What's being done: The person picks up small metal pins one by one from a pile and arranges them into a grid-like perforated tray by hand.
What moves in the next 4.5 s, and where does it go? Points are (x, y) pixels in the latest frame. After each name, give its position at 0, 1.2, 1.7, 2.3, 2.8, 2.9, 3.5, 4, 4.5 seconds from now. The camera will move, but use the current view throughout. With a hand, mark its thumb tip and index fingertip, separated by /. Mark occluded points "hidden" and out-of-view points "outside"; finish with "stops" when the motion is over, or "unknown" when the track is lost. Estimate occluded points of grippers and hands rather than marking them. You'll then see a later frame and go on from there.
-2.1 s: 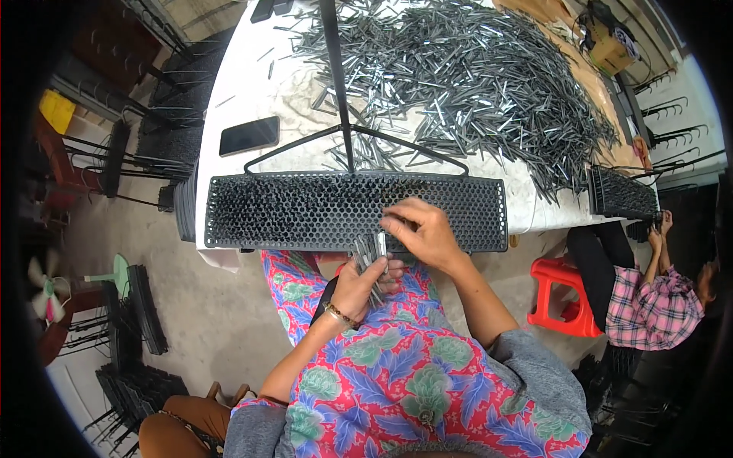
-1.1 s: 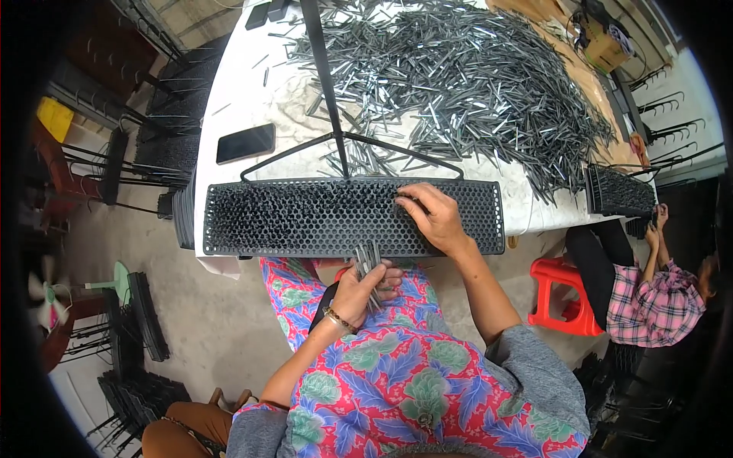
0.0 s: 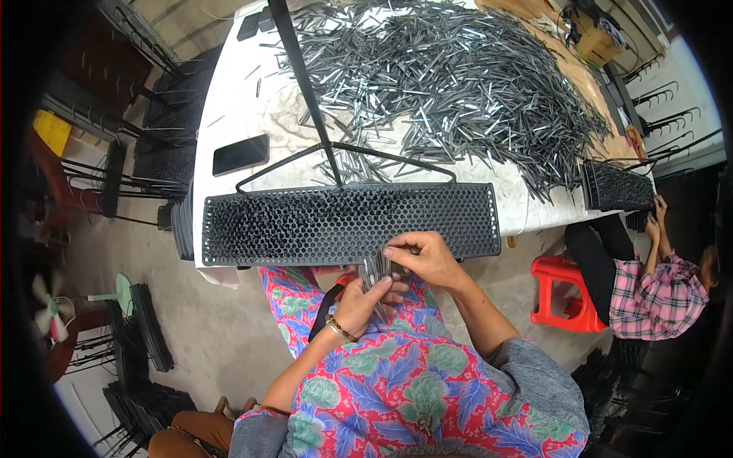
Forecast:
bunch of small metal pins: (376, 275) (389, 288) (393, 271) (389, 269) (393, 269) (393, 269) (395, 270) (391, 266) (394, 264)
left hand: (386, 278)/(395, 276) (400, 285)/(401, 300) (403, 276)/(404, 291) (400, 273)/(399, 290) (405, 274)/(404, 289) (405, 274)/(405, 290) (407, 275)/(406, 290) stops
right hand: (387, 254)/(387, 255) (423, 184)/(424, 179) (424, 189)/(425, 180) (425, 189)/(425, 182) (422, 197)/(424, 189) (420, 199)/(422, 191) (423, 202)/(421, 192) (425, 200)/(425, 188) (407, 250)/(400, 243)

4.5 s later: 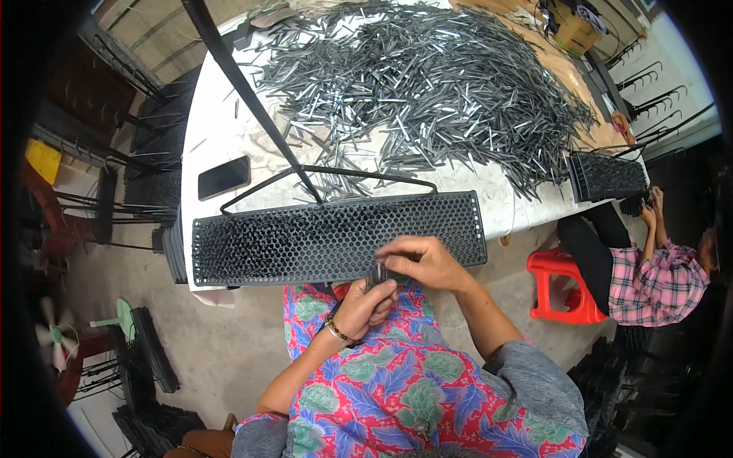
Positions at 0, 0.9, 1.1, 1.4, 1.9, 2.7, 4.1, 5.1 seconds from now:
bunch of small metal pins: (377, 277) (391, 306) (376, 285) (382, 276) (379, 269) (382, 278) stops
left hand: (391, 281)/(392, 297) (401, 318)/(405, 317) (386, 286)/(397, 286) (395, 282)/(405, 280) (387, 276)/(398, 272) (391, 284)/(403, 280) (390, 280)/(401, 282) (390, 285)/(402, 286)
right hand: (389, 263)/(381, 256) (389, 210)/(390, 198) (394, 221)/(395, 207) (387, 255)/(384, 258) (401, 196)/(402, 194) (389, 208)/(390, 202) (398, 204)/(398, 197) (384, 220)/(380, 207)

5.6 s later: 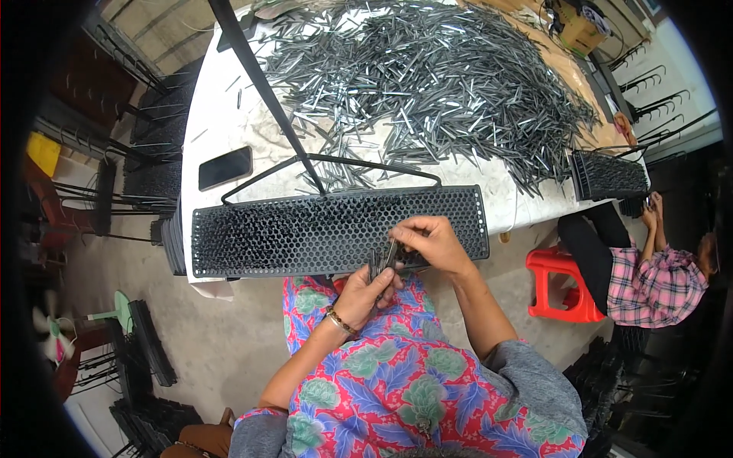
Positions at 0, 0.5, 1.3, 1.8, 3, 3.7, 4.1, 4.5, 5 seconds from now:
right hand: (396, 233)/(392, 235) (390, 207)/(388, 199) (402, 200)/(403, 191) (386, 211)/(388, 199) (390, 240)/(388, 241) (392, 208)/(393, 201) (389, 212)/(391, 202) (388, 218)/(389, 208) (384, 221)/(381, 209)

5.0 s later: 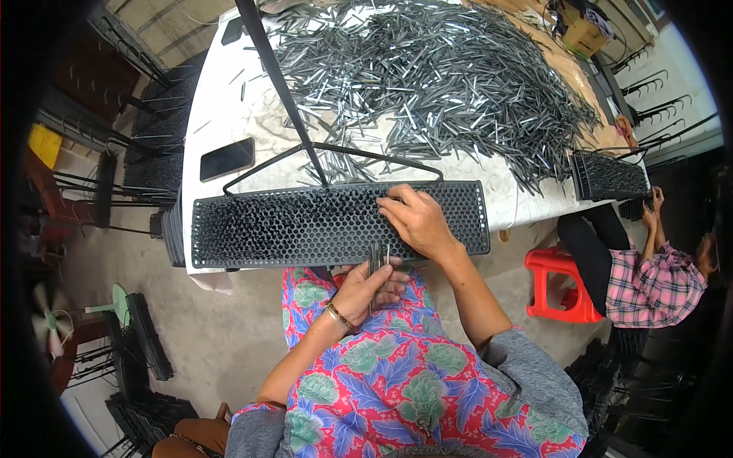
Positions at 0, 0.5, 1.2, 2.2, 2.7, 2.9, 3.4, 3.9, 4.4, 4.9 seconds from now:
right hand: (386, 213)/(384, 201) (398, 225)/(394, 225) (398, 205)/(402, 193) (422, 186)/(422, 180) (416, 194)/(417, 187) (413, 198)/(416, 189) (418, 199)/(419, 190) (396, 249)/(394, 249) (406, 236)/(401, 234) (418, 229)/(411, 228)

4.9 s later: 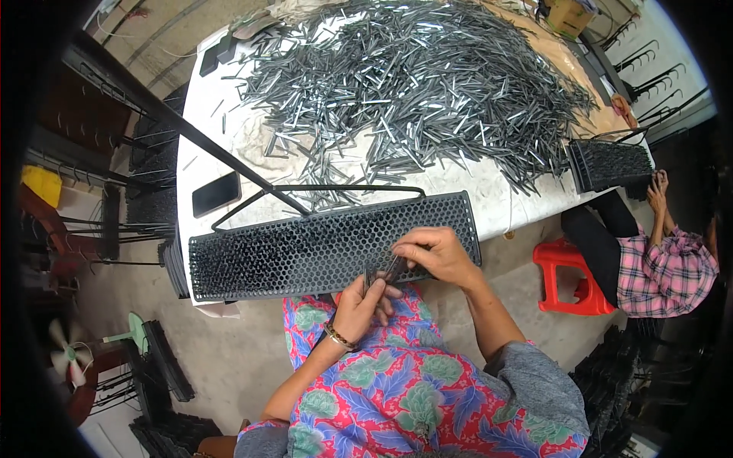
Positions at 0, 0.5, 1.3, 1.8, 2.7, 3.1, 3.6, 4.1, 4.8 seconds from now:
bunch of small metal pins: (373, 281) (386, 286) (389, 290) (387, 292) (384, 286) (385, 286) (384, 285) (380, 288) (367, 290)
left hand: (381, 280)/(389, 279) (395, 299)/(405, 296) (399, 296)/(412, 301) (394, 296)/(409, 302) (393, 291)/(406, 296) (390, 287)/(404, 292) (390, 289)/(403, 292) (386, 289)/(398, 292) (373, 293)/(386, 293)
right hand: (400, 252)/(395, 251) (403, 204)/(404, 199) (401, 215)/(401, 206) (405, 214)/(404, 204) (399, 212)/(401, 205) (413, 199)/(413, 196) (407, 199)/(407, 196) (400, 209)/(402, 198) (410, 200)/(412, 196)

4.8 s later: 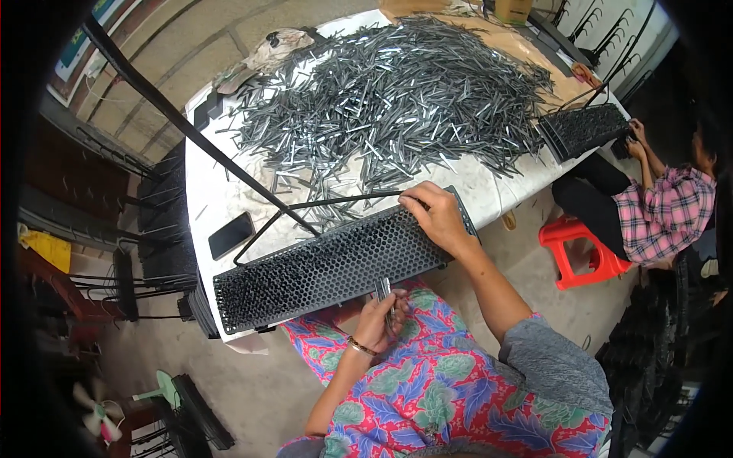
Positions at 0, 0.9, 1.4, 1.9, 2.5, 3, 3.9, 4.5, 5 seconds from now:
right hand: (403, 202)/(404, 199) (397, 219)/(392, 211) (401, 207)/(401, 201) (391, 215)/(391, 209) (393, 274)/(389, 271) (400, 200)/(401, 194) (390, 214)/(390, 208) (395, 272)/(392, 270) (401, 257)/(398, 259)

